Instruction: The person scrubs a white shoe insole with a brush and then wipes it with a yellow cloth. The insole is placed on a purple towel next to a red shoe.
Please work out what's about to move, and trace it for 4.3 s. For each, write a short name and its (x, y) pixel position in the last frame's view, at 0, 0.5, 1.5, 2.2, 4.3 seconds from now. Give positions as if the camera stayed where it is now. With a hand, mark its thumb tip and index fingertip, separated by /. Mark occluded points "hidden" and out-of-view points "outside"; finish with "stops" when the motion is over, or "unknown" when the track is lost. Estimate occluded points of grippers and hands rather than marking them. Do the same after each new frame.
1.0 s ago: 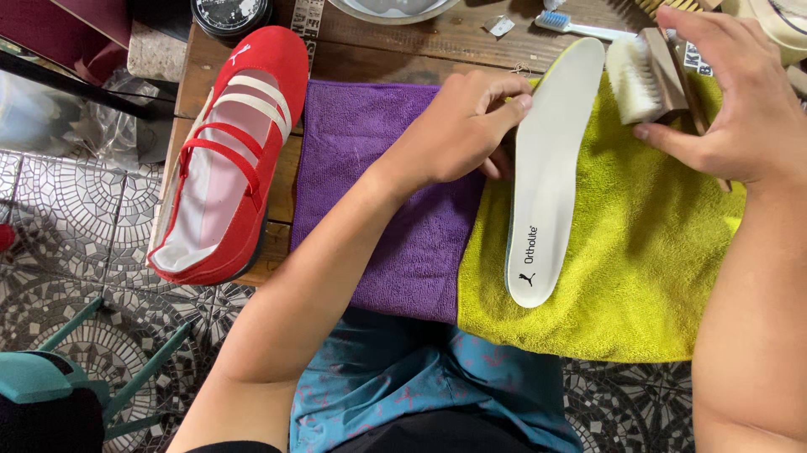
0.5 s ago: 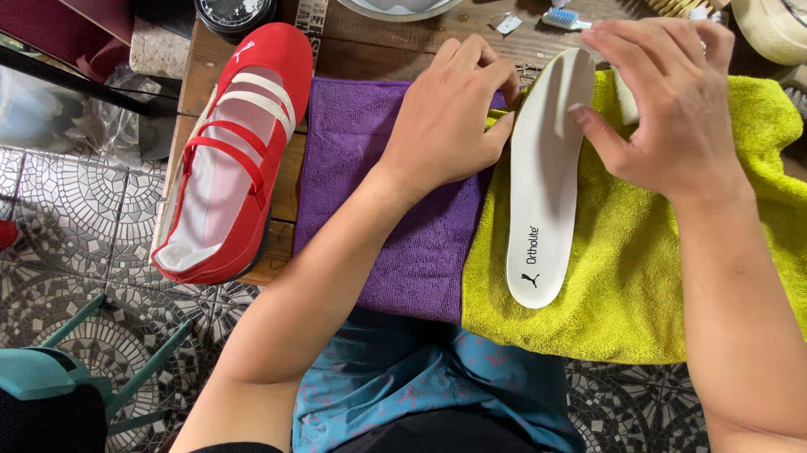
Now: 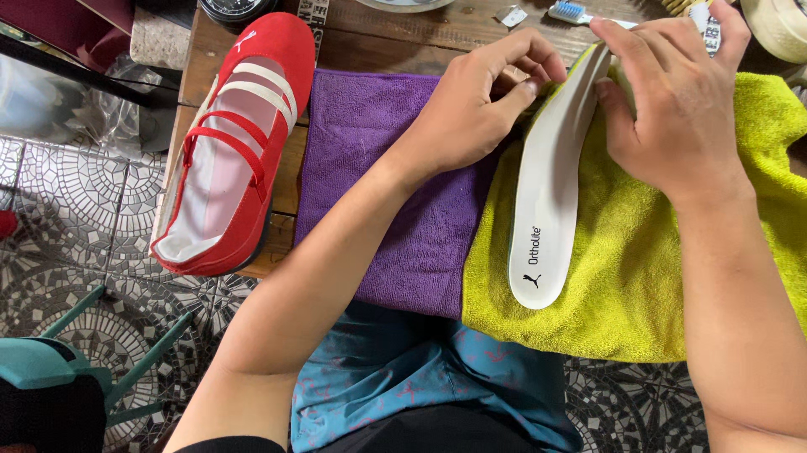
white shoe insole: (550, 176) (548, 168) (596, 160) (535, 185) (535, 185)
left hand: (532, 87)/(558, 83) (496, 44)/(519, 28) (468, 108)/(475, 102) (518, 90)/(510, 91) (519, 98)/(524, 87)
right hand: (604, 83)/(598, 24) (618, 68)/(599, 31) (686, 41)/(696, 13) (566, 115)/(554, 52) unknown

